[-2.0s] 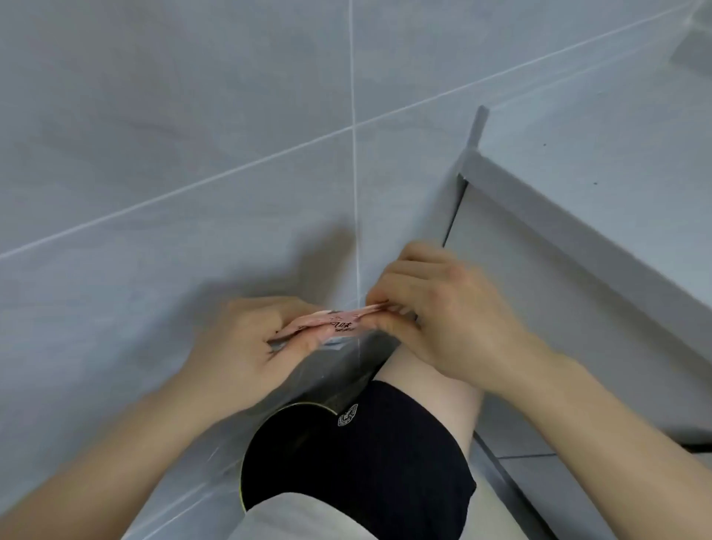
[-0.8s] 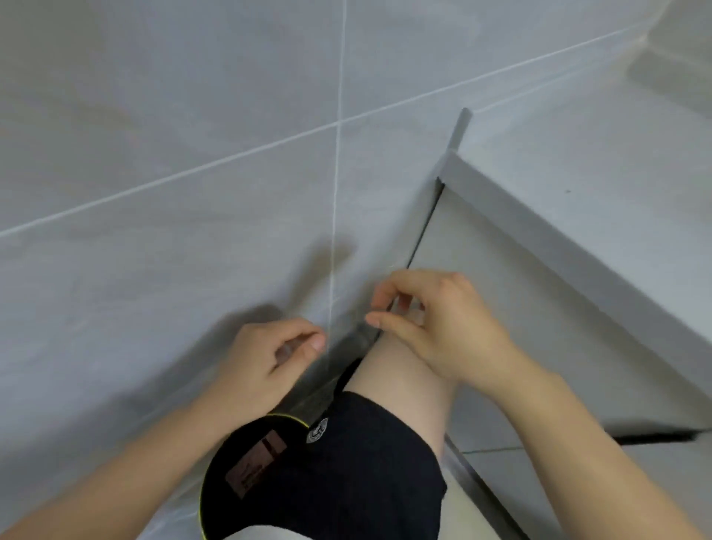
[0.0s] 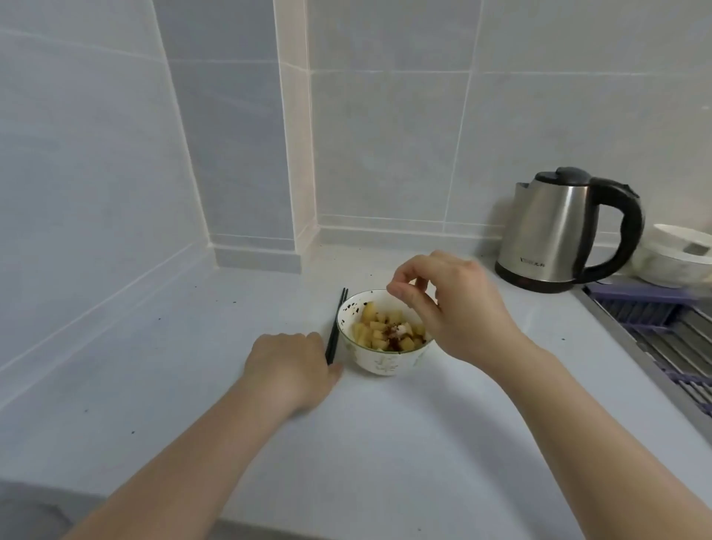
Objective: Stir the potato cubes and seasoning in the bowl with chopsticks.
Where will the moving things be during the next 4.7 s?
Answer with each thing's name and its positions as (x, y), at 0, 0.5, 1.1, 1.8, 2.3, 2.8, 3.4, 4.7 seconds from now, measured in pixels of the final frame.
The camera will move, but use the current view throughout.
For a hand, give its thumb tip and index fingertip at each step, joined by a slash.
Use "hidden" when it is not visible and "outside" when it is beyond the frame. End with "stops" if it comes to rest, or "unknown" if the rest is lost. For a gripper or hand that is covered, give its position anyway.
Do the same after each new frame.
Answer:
pair of black chopsticks with gold ends: (333, 340) (329, 340) (317, 339) (415, 277) (432, 292) (443, 303) (499, 280) (477, 290)
white green-rimmed bowl of potato cubes: (385, 333) (385, 333) (385, 333) (385, 333) (388, 331) (388, 327) (376, 314) (382, 321)
left hand: (339, 354)/(312, 354) (321, 362)/(300, 365) (311, 358)/(299, 372) (425, 275)/(400, 324) (357, 301)/(381, 328) (360, 299)/(378, 324) (346, 287)/(350, 309) (352, 290)/(357, 313)
right hand: (394, 283)/(396, 289) (395, 288)/(393, 302) (399, 301)/(400, 303) (419, 276)/(407, 278) (429, 276)/(417, 290) (433, 277)/(447, 306) (477, 248)/(488, 280) (459, 246)/(441, 291)

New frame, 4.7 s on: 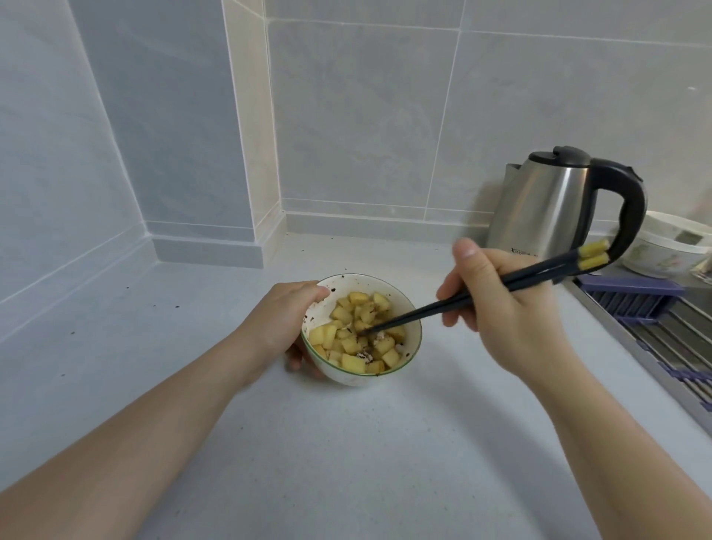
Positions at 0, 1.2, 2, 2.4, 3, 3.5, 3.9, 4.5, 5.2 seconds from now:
pair of black chopsticks with gold ends: (484, 294) (456, 304) (482, 298) (515, 279) (519, 275) (502, 284) (452, 309) (460, 302) (505, 282)
right hand: (464, 238)/(439, 296) (438, 253)/(418, 307) (462, 244)/(450, 305) (502, 222)/(475, 283) (504, 221)/(473, 277) (486, 231)/(462, 286) (430, 260)/(410, 315) (439, 253)/(422, 308) (491, 231)/(469, 286)

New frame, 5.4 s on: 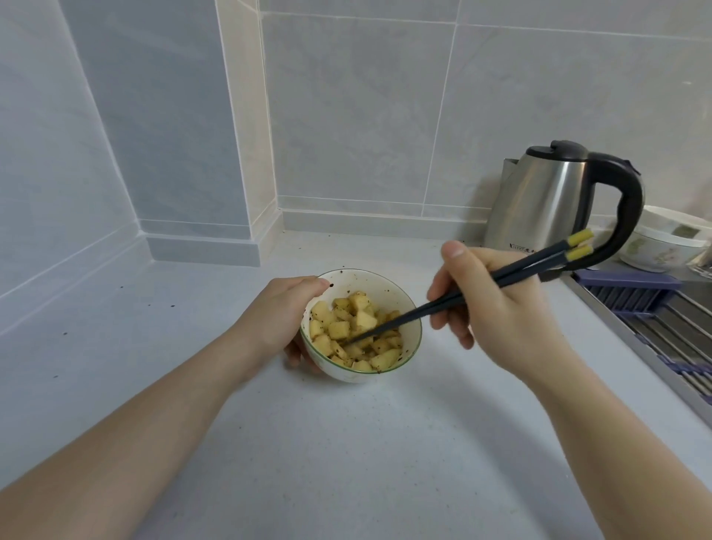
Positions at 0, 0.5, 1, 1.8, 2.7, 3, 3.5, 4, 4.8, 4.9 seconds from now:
pair of black chopsticks with gold ends: (467, 294) (479, 282) (483, 297) (493, 279) (458, 301) (509, 281) (498, 281) (489, 285) (469, 294) (457, 299)
right hand: (452, 242)/(435, 296) (468, 242)/(456, 283) (456, 244)/(452, 304) (479, 227)/(461, 281) (434, 253)/(427, 307) (498, 223)/(482, 282) (482, 227)/(463, 282) (468, 232)/(450, 284) (458, 241)/(445, 297) (437, 251)/(425, 303)

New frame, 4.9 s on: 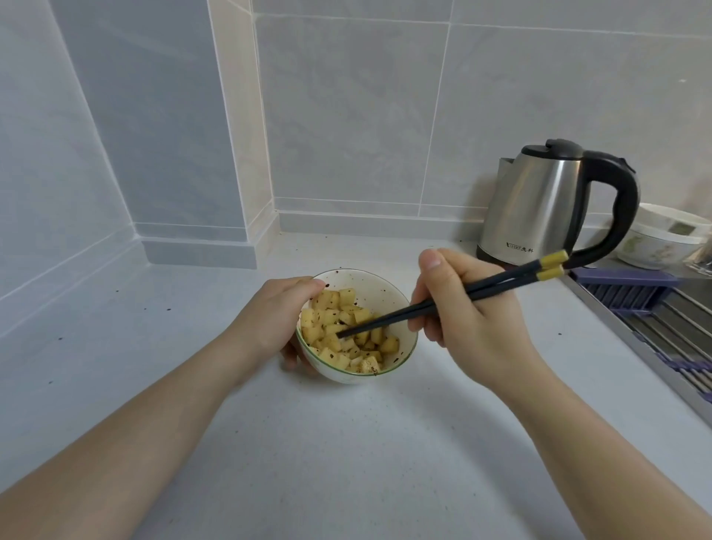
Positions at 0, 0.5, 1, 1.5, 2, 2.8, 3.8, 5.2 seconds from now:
pair of black chopsticks with gold ends: (453, 299) (453, 304) (471, 293) (449, 304) (482, 293) (474, 288) (500, 280) (455, 299)
right hand: (432, 252)/(421, 304) (429, 254)/(422, 311) (446, 245)/(437, 297) (431, 255)/(422, 308) (460, 240)/(449, 300) (458, 247)/(449, 294) (485, 222)/(463, 284) (436, 252)/(418, 303)

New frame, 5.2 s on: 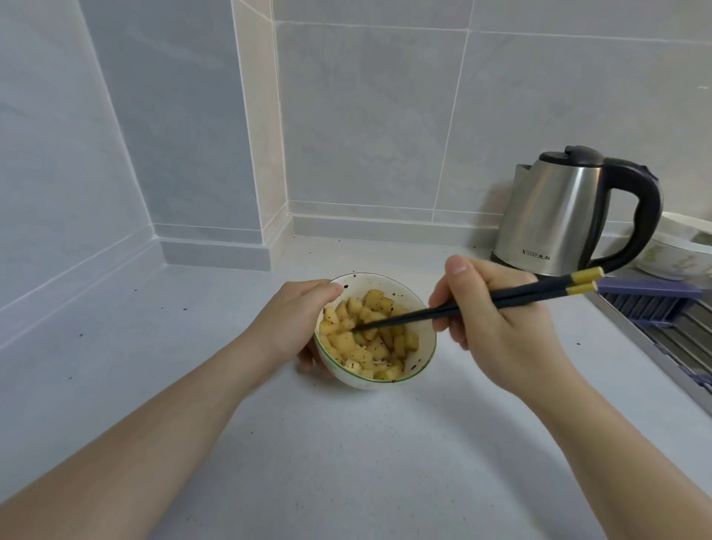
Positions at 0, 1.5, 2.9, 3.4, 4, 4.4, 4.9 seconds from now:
pair of black chopsticks with gold ends: (476, 305) (476, 308) (504, 291) (529, 282) (468, 308) (540, 287) (505, 291)
right hand: (457, 256)/(437, 308) (443, 262)/(429, 315) (487, 238)/(465, 294) (513, 225)/(487, 284) (448, 260)/(429, 315) (529, 224)/(503, 289) (490, 237)/(464, 294)

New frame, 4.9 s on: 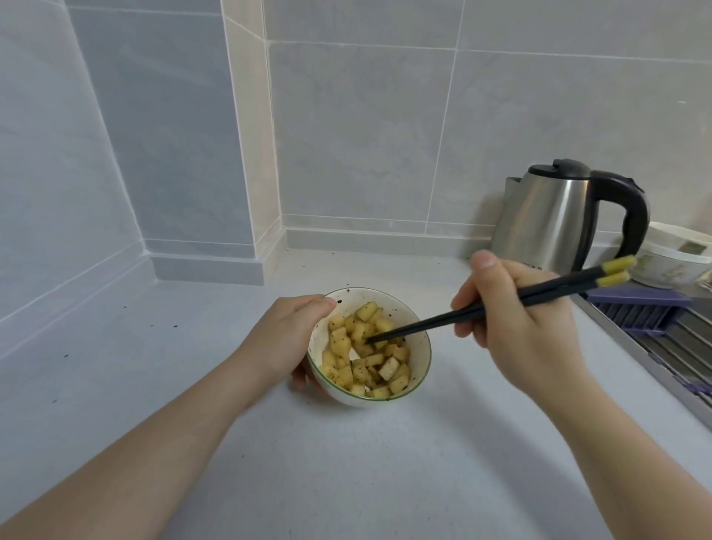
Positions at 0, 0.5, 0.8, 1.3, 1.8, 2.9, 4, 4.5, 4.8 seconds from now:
pair of black chopsticks with gold ends: (498, 306) (497, 308) (515, 303) (549, 291) (476, 320) (472, 323) (455, 334) (529, 291) (471, 321)
left hand: (331, 297)/(347, 332) (330, 298)/(345, 333) (332, 298)/(345, 330) (330, 298)/(341, 333) (329, 298)/(346, 331) (330, 297)/(346, 331) (328, 298)/(340, 332) (322, 295)/(330, 327) (323, 294)/(330, 329)
right hand: (482, 252)/(458, 310) (478, 252)/(450, 309) (498, 245)/(475, 305) (523, 236)/(493, 298) (457, 265)/(435, 322) (451, 271)/(428, 327) (427, 280)/(412, 339) (511, 231)/(481, 291) (443, 273)/(428, 328)

